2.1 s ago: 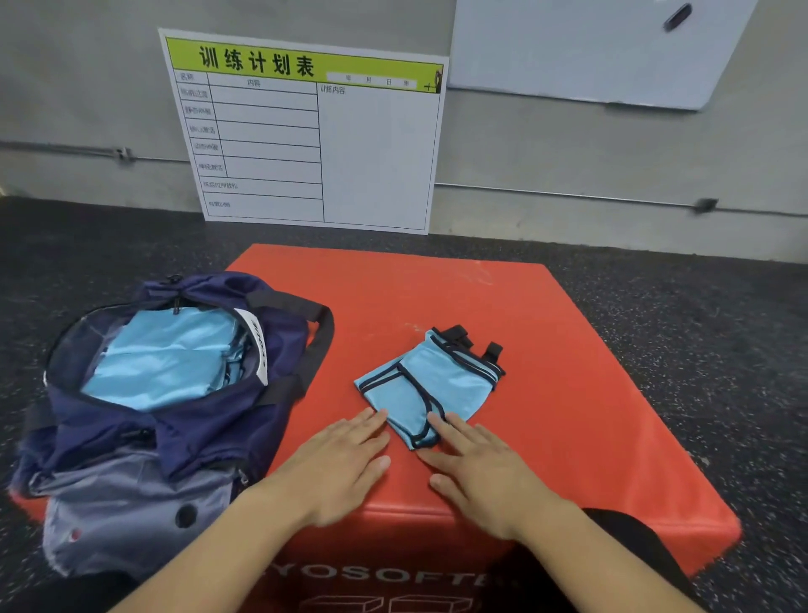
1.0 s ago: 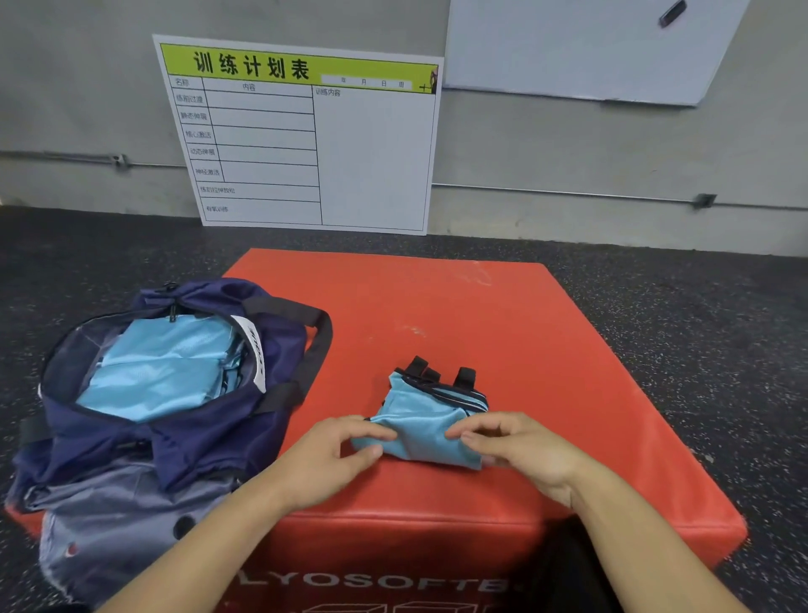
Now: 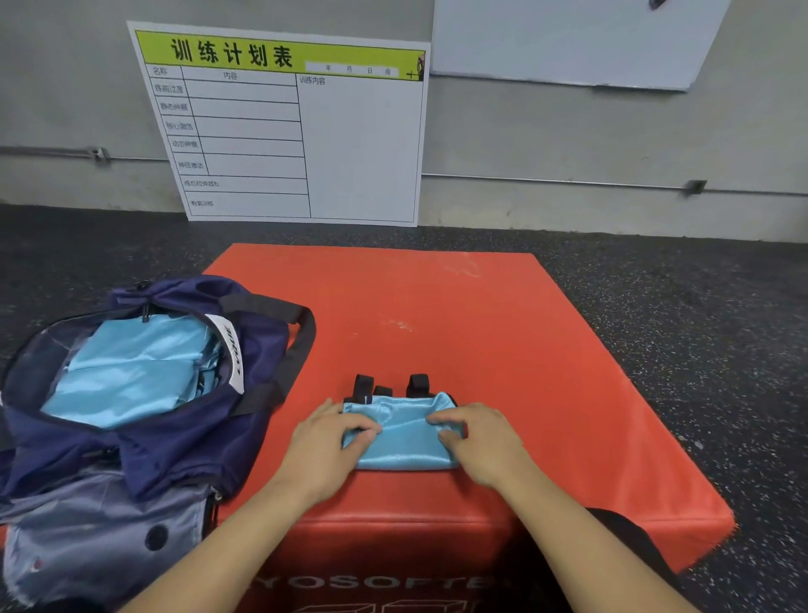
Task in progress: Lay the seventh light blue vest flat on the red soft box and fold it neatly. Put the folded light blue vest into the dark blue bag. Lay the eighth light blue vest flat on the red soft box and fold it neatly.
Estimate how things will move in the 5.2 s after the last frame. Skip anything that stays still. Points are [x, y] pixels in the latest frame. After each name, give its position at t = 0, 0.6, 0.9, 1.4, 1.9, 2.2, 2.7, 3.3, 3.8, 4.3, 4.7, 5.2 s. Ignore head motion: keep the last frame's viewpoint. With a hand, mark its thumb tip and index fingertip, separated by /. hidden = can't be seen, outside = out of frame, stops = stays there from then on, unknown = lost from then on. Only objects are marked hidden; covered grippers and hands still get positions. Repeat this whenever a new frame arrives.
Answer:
light blue vest with black trim: [401, 432] [381, 421] [330, 419] [60, 298] [121, 333] [124, 345] [94, 342] [94, 342] hidden hidden hidden hidden
left hand: [375, 430]/[383, 433] [346, 435]/[359, 393] [298, 431]/[318, 379] [72, 326]/[81, 278] [127, 326]/[140, 317] [132, 342]/[128, 321] [126, 305]/[115, 277] [391, 250]/[372, 203] [705, 439]/[683, 379] outside outside outside
right hand: [437, 432]/[424, 415] [433, 440]/[419, 392] [399, 437]/[386, 384] [185, 321]/[158, 267] [183, 335]/[191, 298] [168, 344]/[189, 314] [184, 313]/[205, 275] [439, 277]/[449, 226] [724, 473]/[723, 414] outside outside outside

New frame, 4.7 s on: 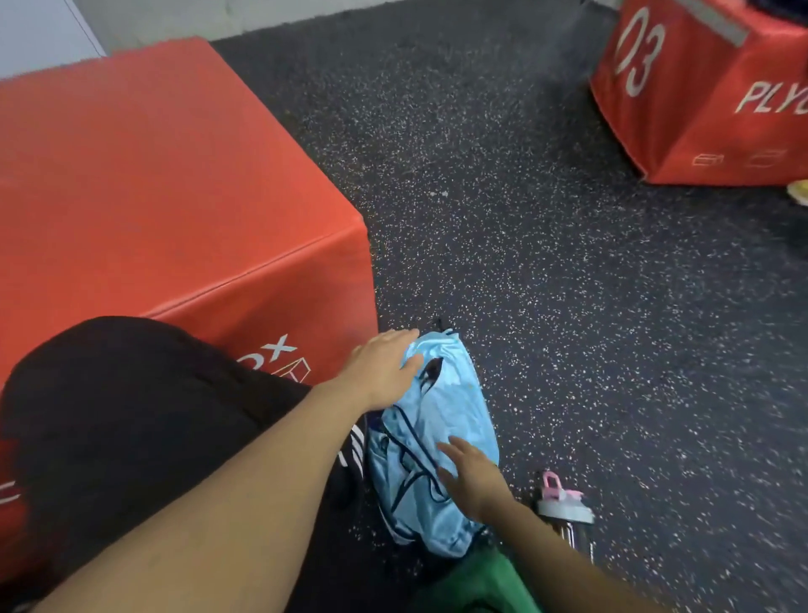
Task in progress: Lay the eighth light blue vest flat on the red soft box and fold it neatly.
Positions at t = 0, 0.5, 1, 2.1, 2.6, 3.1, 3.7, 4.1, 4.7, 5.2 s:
light blue vest with black trim: [439, 430] [452, 420] [420, 443] outside outside outside outside outside outside outside
left hand: [420, 354]/[416, 326] [423, 377]/[421, 353] [397, 318]/[397, 296] outside unknown
right hand: [437, 467]/[438, 442] [419, 479]/[413, 465] [458, 396]/[449, 390] outside outside unknown

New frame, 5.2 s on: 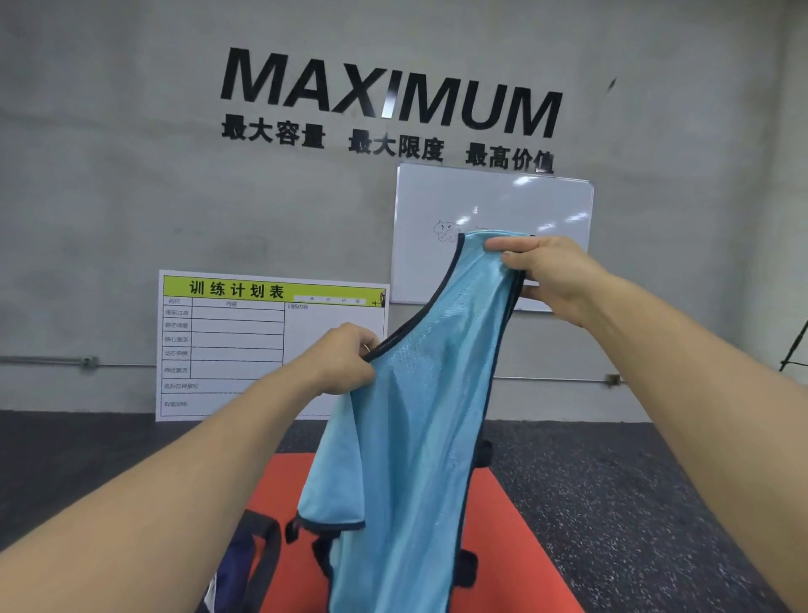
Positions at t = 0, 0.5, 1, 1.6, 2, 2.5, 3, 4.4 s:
light blue vest with black trim: [417, 436] [443, 473] [433, 472] [463, 494] [439, 500] [420, 556] outside outside
left hand: [363, 374]/[377, 373] [321, 360]/[327, 360] [323, 403]/[314, 332] [327, 327]/[326, 333] [269, 290]/[300, 307] [160, 245]/[232, 243] [164, 304]/[244, 301] [321, 476]/[324, 472]
right hand: [505, 263]/[486, 250] [565, 284]/[548, 271] [570, 287]/[554, 274] [575, 296]/[560, 285] [584, 298]/[563, 274] [639, 307]/[604, 275] [615, 359]/[580, 327] [442, 493]/[429, 481]

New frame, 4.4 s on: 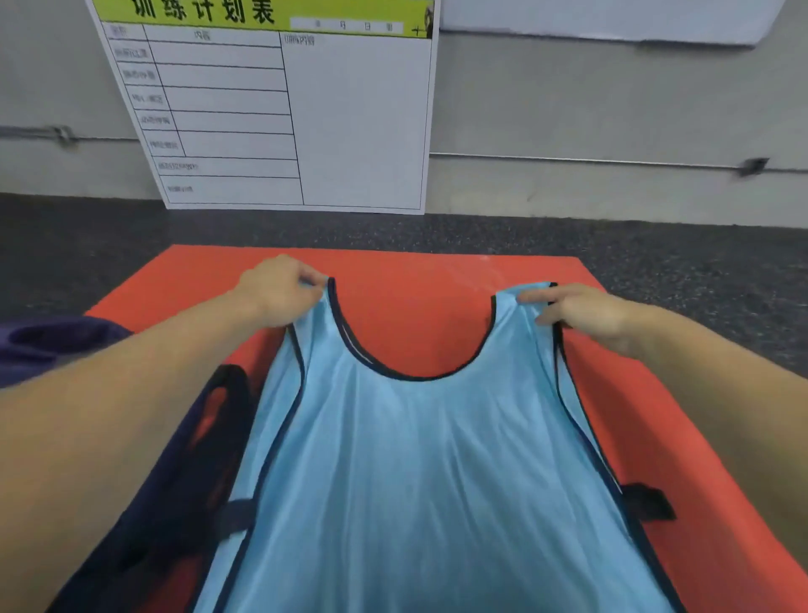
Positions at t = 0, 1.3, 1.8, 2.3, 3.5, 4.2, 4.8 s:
light blue vest with black trim: [423, 493] [432, 492] [432, 492] [432, 492] [428, 481] [448, 505] [443, 511]
left hand: [319, 288]/[327, 281] [359, 446]/[345, 410] outside/[353, 556] outside/[264, 593] outside outside outside
right hand: [539, 326]/[513, 303] [498, 414]/[510, 385] [487, 580]/[495, 535] outside/[610, 579] outside outside outside

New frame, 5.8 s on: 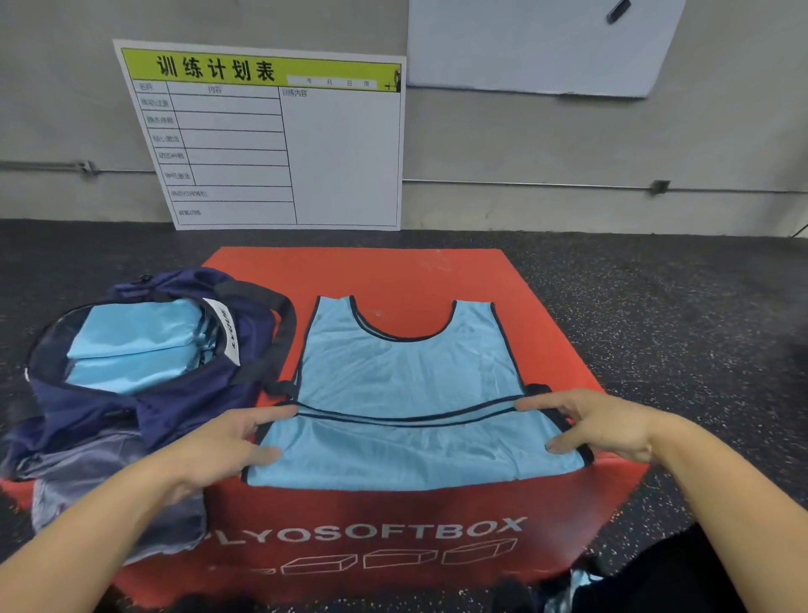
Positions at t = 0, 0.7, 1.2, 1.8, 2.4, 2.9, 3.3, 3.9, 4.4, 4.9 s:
light blue vest with black trim: [409, 398] [413, 384] [418, 370] [411, 369] [409, 367] [409, 367] [409, 367] [409, 367] [409, 367] [415, 362]
left hand: [280, 456]/[302, 413] [296, 363]/[318, 330] [319, 328]/[338, 302] [319, 316]/[325, 298] [350, 334]/[337, 317] [358, 337]/[343, 315] [380, 335]/[372, 315] [383, 333]/[370, 313] [372, 360]/[355, 334] [346, 394]/[339, 357]
right hand: [550, 454]/[514, 409] [528, 370]/[504, 333] [505, 336]/[490, 309] [492, 332]/[482, 305] [455, 329]/[464, 314] [424, 345]/[425, 324] [426, 340]/[427, 317] [403, 366]/[405, 338] [481, 346]/[488, 328] [483, 336]/[491, 320]

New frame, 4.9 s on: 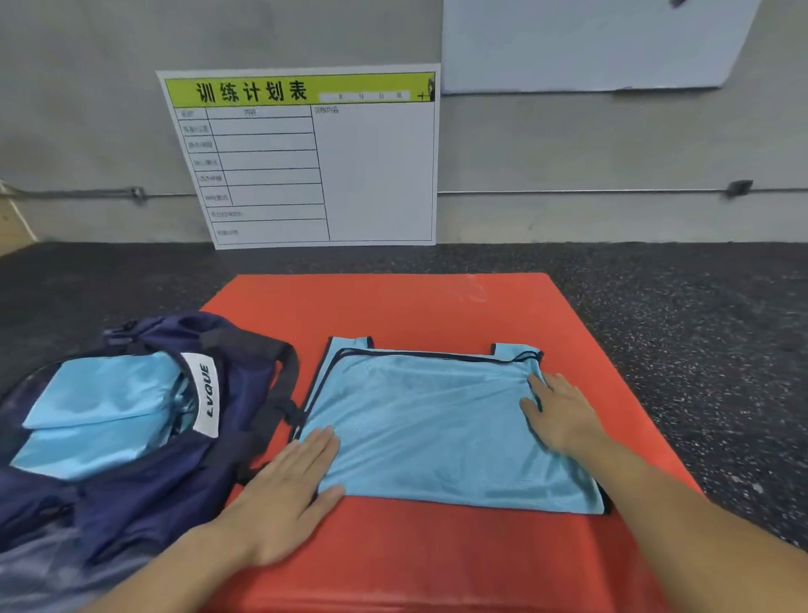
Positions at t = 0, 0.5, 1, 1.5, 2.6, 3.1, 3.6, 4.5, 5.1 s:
light blue vest with black trim: [438, 425] [486, 450] [473, 470] [480, 467] [461, 425] [434, 415] [442, 430] [449, 420] [394, 435]
left hand: [341, 483]/[337, 428] [323, 479]/[330, 426] [318, 480]/[309, 470] [282, 482]/[292, 445] [280, 475]/[310, 422] [316, 499]/[340, 441] [366, 575]/[392, 505] [393, 553]/[415, 508] [301, 556]/[313, 558]
right hand: [525, 396]/[534, 372] [598, 446]/[608, 428] [440, 497]/[434, 444] [296, 462]/[317, 419] [346, 421]/[377, 395] [408, 446]/[419, 414] [577, 557]/[549, 491] [570, 520]/[556, 492] [521, 537]/[510, 505]

